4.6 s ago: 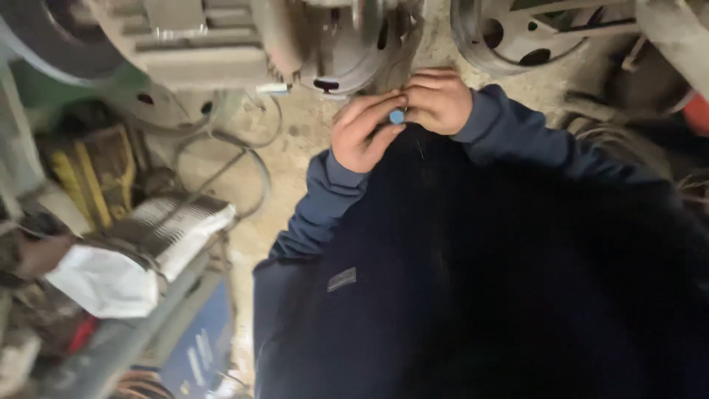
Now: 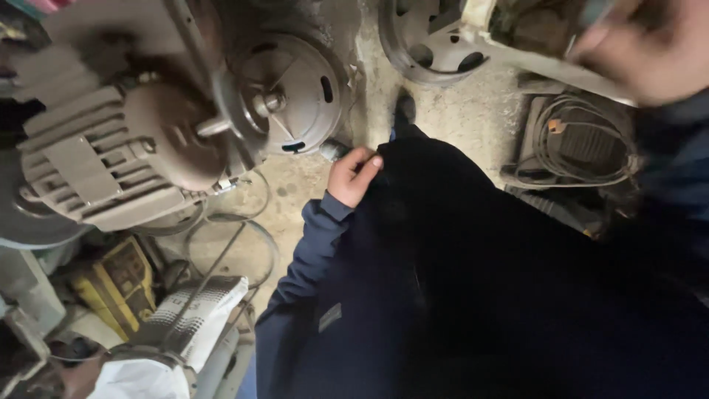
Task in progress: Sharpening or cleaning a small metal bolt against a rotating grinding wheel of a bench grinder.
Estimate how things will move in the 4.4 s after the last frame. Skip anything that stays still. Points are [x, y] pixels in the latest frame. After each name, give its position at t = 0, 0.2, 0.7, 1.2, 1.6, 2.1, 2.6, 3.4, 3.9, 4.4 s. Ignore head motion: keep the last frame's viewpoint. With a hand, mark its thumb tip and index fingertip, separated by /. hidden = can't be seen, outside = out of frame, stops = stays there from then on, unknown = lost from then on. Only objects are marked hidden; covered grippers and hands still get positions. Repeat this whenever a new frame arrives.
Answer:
small metal bolt with bluish head: [589, 20] [381, 127] [319, 155] [299, 144] [294, 122] [293, 117] [289, 114] [289, 116] [291, 111] [295, 125]
left hand: [377, 159]/[376, 159] [361, 148]/[359, 130] [306, 167]/[298, 153] [294, 158]/[281, 148] [288, 137]/[275, 125] [280, 129]/[280, 129] [270, 119]/[280, 126] [284, 129]/[275, 119] [276, 120]/[282, 123] [290, 141]/[278, 127]
right hand: [554, 73]/[567, 61] [392, 143]/[391, 119] [328, 164]/[322, 147] [312, 146]/[310, 133] [304, 125]/[303, 113] [300, 112]/[307, 111] [299, 102]/[311, 114] [299, 115]/[303, 108] [300, 96]/[312, 112] [305, 115]/[311, 116]

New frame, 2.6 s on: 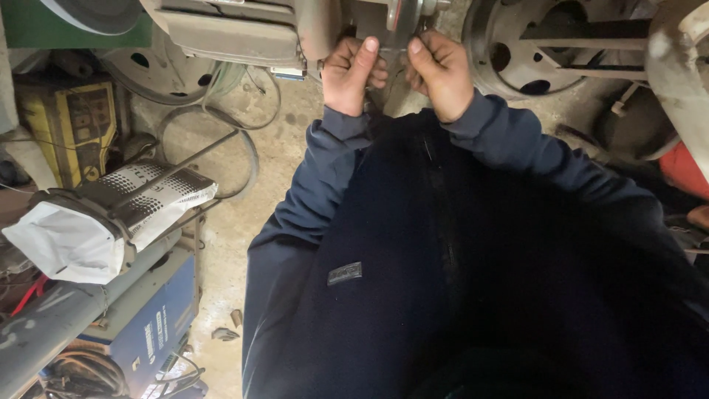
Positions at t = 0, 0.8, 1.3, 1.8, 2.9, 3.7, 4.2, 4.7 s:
small metal bolt with bluish head: [393, 50] [393, 52] [397, 49] [394, 65] [397, 54] [401, 71] [400, 55] [401, 52]
left hand: [370, 44]/[373, 57] [377, 63]/[374, 46] [376, 48]/[376, 55] [377, 78]/[374, 57] [378, 53]/[382, 71] [387, 78]/[394, 66] [393, 77]/[397, 56] [397, 80]/[401, 54]
right hand: [415, 43]/[414, 64] [411, 57]/[415, 53] [420, 37]/[418, 62] [415, 61]/[414, 65] [405, 61]/[417, 58] [403, 81]/[410, 59] [410, 67]/[416, 47] [409, 60]/[415, 47]

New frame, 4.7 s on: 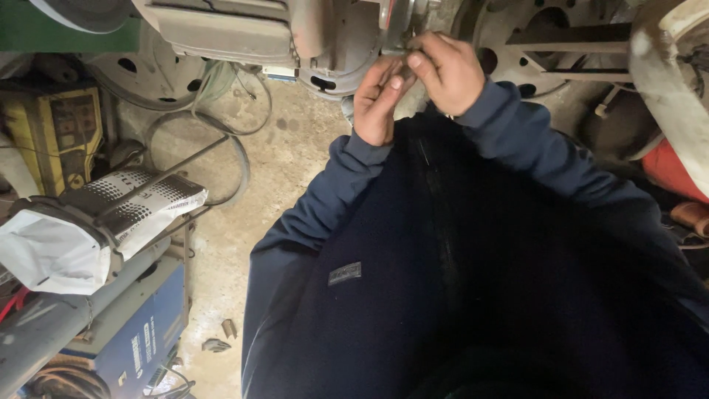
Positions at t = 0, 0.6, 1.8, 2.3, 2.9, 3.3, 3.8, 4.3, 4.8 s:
small metal bolt with bluish head: [399, 51] [401, 48] [392, 67] [396, 49] [396, 49] [391, 65] [393, 51] stops
left hand: [395, 80]/[399, 54] [396, 77]/[400, 53] [382, 88]/[372, 55] [393, 93]/[373, 47] [394, 90]/[376, 49] [378, 78]/[373, 62] [387, 81]/[371, 52] [395, 84]/[376, 45] [401, 89]/[374, 44]
right hand: [408, 59]/[413, 46] [422, 34]/[421, 68] [398, 79]/[396, 56] [399, 57]/[406, 47] [417, 39]/[399, 63] [405, 61]/[407, 76] [396, 60]/[407, 48] [405, 51]/[407, 60] [417, 32]/[406, 67]

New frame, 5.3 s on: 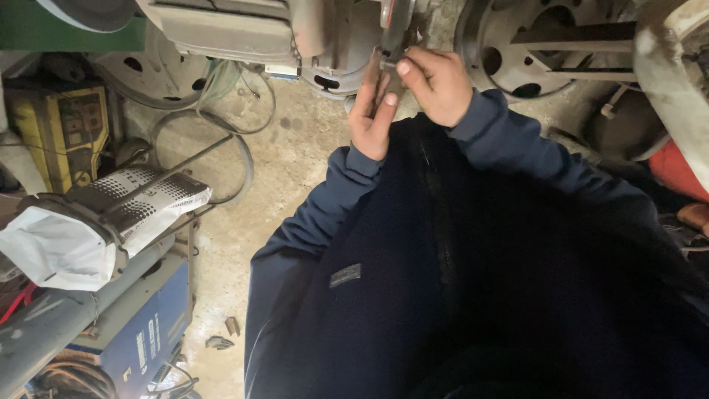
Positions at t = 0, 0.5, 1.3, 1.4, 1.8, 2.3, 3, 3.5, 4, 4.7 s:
small metal bolt with bluish head: [392, 65] [394, 63] [394, 52] [394, 51] [397, 50] [396, 49] [395, 50] [386, 69] [393, 73] [392, 58]
left hand: [394, 96]/[376, 56] [402, 103]/[372, 51] [399, 100]/[375, 47] [401, 101]/[375, 49] [402, 103]/[380, 53] [401, 103]/[382, 55] [396, 104]/[377, 54] [383, 90]/[372, 69] [379, 89]/[369, 74] [394, 98]/[377, 61]
right hand: [402, 61]/[409, 75] [393, 73]/[398, 57] [404, 53]/[395, 66] [406, 49]/[397, 65] [412, 41]/[400, 60] [414, 37]/[407, 72] [410, 36]/[415, 72] [398, 63]/[405, 101] [391, 83]/[400, 67] [399, 57]/[403, 58]

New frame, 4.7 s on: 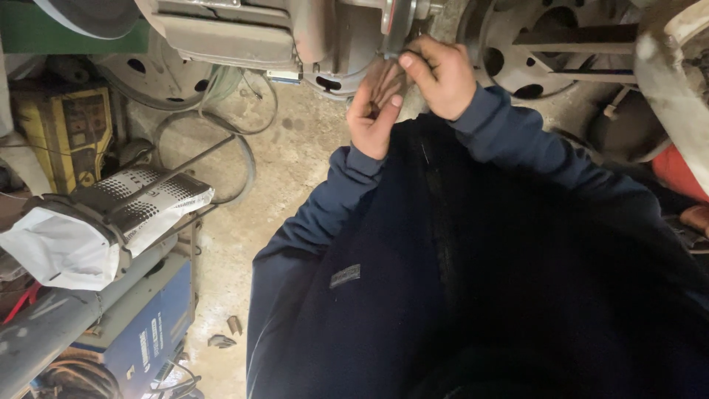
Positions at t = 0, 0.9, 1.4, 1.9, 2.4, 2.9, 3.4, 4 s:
small metal bolt with bluish head: [395, 58] [393, 62] [395, 59] [395, 59] [389, 57] [388, 62] [418, 119] outside
left hand: [397, 98]/[380, 61] [400, 110]/[381, 67] [410, 110]/[401, 68] [410, 111]/[406, 74] [405, 111]/[404, 79] [405, 114]/[405, 85] [385, 114]/[395, 118] [473, 134]/[468, 148]
right hand: [403, 57]/[406, 58] [402, 66]/[386, 77] [401, 66]/[392, 65] [402, 62]/[388, 66] [402, 60]/[381, 66] [401, 61]/[381, 68] [427, 122]/[428, 110] outside

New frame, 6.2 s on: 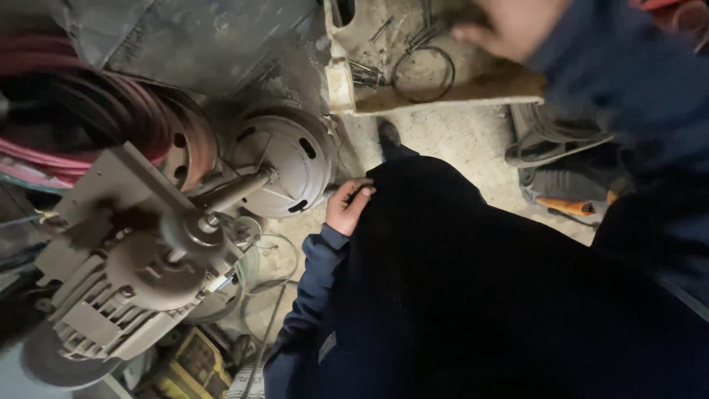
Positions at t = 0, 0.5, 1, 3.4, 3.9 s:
left hand: [367, 191]/[370, 183] [354, 189]/[358, 180] [353, 188]/[357, 180] [354, 186]/[360, 184] [350, 182]/[352, 202]

